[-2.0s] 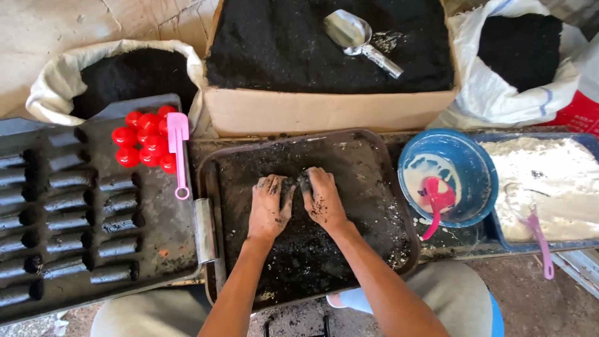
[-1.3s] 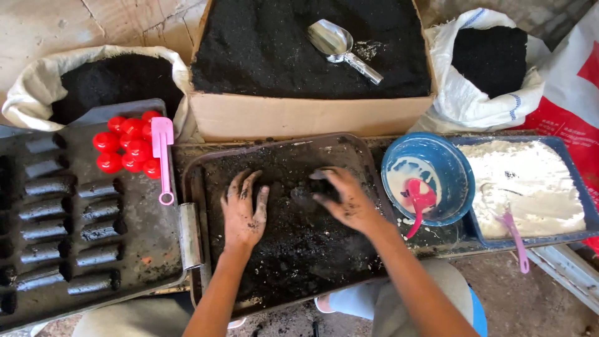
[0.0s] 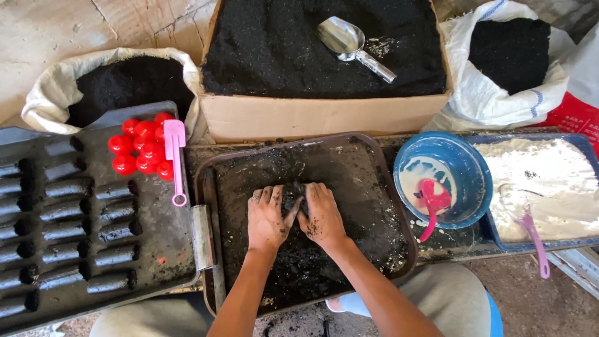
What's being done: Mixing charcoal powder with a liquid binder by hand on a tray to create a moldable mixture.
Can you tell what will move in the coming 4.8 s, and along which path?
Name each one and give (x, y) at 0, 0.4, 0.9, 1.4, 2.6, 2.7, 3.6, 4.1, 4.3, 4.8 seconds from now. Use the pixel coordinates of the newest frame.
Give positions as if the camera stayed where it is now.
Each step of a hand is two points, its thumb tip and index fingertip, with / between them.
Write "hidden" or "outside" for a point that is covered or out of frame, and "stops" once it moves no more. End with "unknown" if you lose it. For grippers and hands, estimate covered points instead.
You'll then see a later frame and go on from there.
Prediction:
damp black charcoal mixture: (294, 198) (284, 183) (285, 181) (281, 184) (291, 202) (292, 203) (306, 219) (303, 228) (300, 220) (298, 215)
left hand: (299, 205)/(283, 189) (288, 188)/(270, 165) (291, 182)/(273, 166) (290, 195)/(280, 178) (286, 215)/(279, 195) (287, 215)/(279, 192) (284, 211)/(283, 192) (300, 239)/(273, 198) (292, 234)/(287, 197) (285, 232)/(285, 198)
right hand: (300, 209)/(303, 187) (299, 189)/(305, 165) (294, 177)/(299, 162) (290, 176)/(290, 177) (301, 209)/(297, 181) (303, 209)/(300, 185) (318, 234)/(319, 196) (314, 225)/(318, 196) (311, 222)/(308, 199) (309, 220)/(310, 196)

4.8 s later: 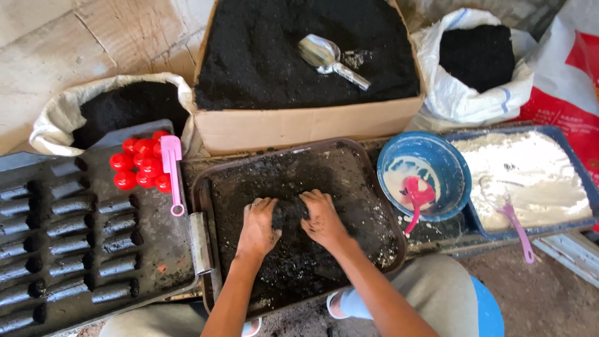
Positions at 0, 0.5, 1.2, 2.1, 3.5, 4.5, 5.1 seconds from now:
damp black charcoal mixture: (288, 215) (282, 233) (282, 233) (278, 193) (270, 177) (271, 195) (275, 197)
left hand: (278, 234)/(276, 202) (263, 220)/(248, 188) (273, 224)/(252, 190) (278, 188)/(275, 196) (267, 170)/(270, 165) (279, 200)/(269, 188) (278, 190)/(275, 200)
right hand: (300, 221)/(300, 198) (305, 211)/(308, 184) (302, 210)/(305, 183) (285, 192)/(291, 197) (278, 174)/(269, 169) (282, 198)/(276, 185) (286, 185)/(291, 197)

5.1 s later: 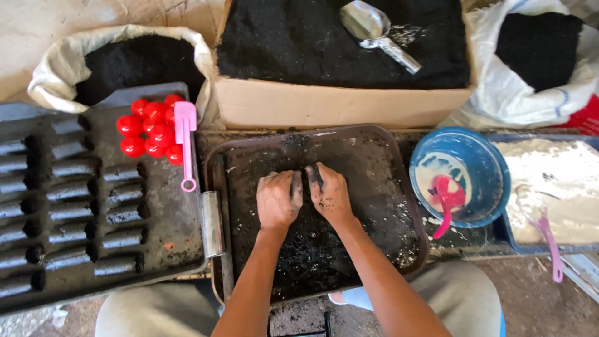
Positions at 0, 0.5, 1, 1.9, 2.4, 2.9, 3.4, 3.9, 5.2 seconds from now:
damp black charcoal mixture: (303, 185) (312, 229) (302, 208) (315, 219) (305, 201) (306, 207) (302, 189) (305, 189) (306, 199)
left hand: (301, 175)/(297, 186) (315, 270)/(299, 194) (281, 228)/(292, 181) (277, 248)/(292, 177) (287, 229)/(292, 186) (293, 233)/(298, 193) (304, 182)/(305, 175) (303, 190)/(304, 176) (298, 191)/(300, 183)
right hand: (311, 170)/(315, 184) (310, 269)/(320, 192) (312, 211)/(310, 175) (344, 253)/(339, 190) (319, 221)/(314, 183) (318, 213)/(318, 197) (309, 192)/(305, 179) (317, 169)/(322, 187) (321, 188)/(321, 176)

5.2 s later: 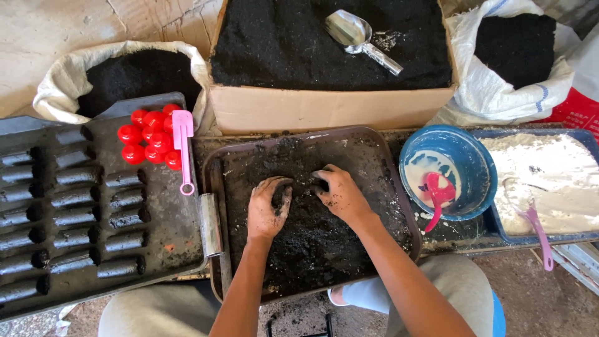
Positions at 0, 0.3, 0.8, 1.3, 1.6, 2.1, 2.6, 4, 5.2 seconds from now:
damp black charcoal mixture: (298, 197) (297, 197) (290, 200) (296, 199) (295, 199) (298, 200) (302, 211) (303, 236) (305, 201)
left hand: (290, 189)/(292, 182) (287, 187)/(291, 181) (289, 188)/(291, 182) (286, 187)/(289, 182) (287, 187)/(290, 183) (291, 188)/(285, 172) (297, 258)/(293, 182) (280, 291)/(296, 209) (286, 218)/(285, 184)
right hand: (312, 187)/(313, 176) (311, 187)/(311, 174) (297, 197)/(306, 208) (322, 181)/(321, 179) (310, 190)/(309, 187) (309, 193)/(310, 183) (313, 248)/(310, 180) (329, 286)/(317, 209) (328, 211)/(327, 182)

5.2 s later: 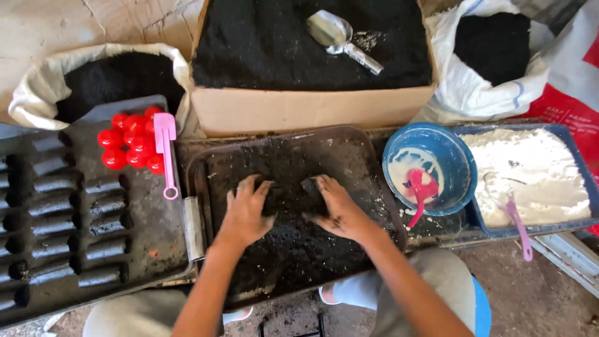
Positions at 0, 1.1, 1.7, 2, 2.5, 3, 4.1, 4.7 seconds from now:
damp black charcoal mixture: (290, 201) (282, 198) (295, 200) (286, 188) (277, 176) (280, 181) (292, 197) (287, 201)
left hand: (271, 219)/(269, 185) (278, 183)/(275, 188) (272, 187)/(264, 166) (272, 168)/(253, 147) (276, 174)/(269, 164) (273, 172)/(268, 164) (273, 192)/(260, 175) (264, 192)/(257, 177)
right hand: (313, 210)/(311, 182) (278, 195)/(284, 179) (323, 217)/(322, 179) (296, 172)/(306, 147) (282, 166)/(280, 162) (291, 164)/(285, 168) (308, 183)/(304, 173) (290, 189)/(293, 194)

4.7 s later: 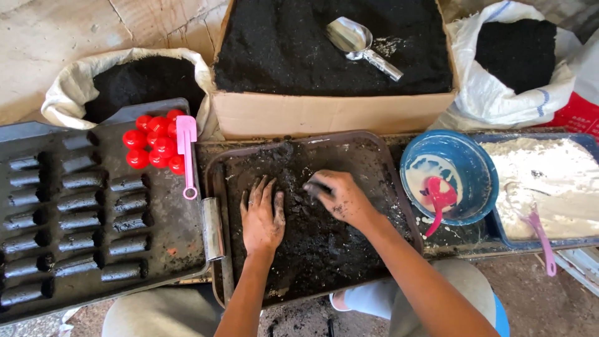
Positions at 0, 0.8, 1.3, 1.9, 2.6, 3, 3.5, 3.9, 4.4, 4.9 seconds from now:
damp black charcoal mixture: (303, 203) (306, 203) (304, 203) (305, 206) (301, 210) (305, 225) (310, 222) (314, 214) (323, 223) (297, 209)
left hand: (281, 194)/(274, 179) (280, 193)/(274, 180) (280, 192)/(274, 181) (279, 193)/(272, 182) (296, 205)/(283, 175) (287, 258)/(290, 199) (305, 246)/(296, 199) (302, 248)/(294, 200) (306, 246)/(295, 199) (304, 233)/(291, 198)
right hand: (307, 192)/(309, 197) (320, 179)/(320, 172) (308, 176)/(309, 173) (322, 177)/(321, 166) (307, 213)/(304, 189) (333, 258)/(325, 223) (321, 227)/(319, 224) (310, 207)/(309, 185) (356, 234)/(351, 223) (296, 212)/(295, 190)

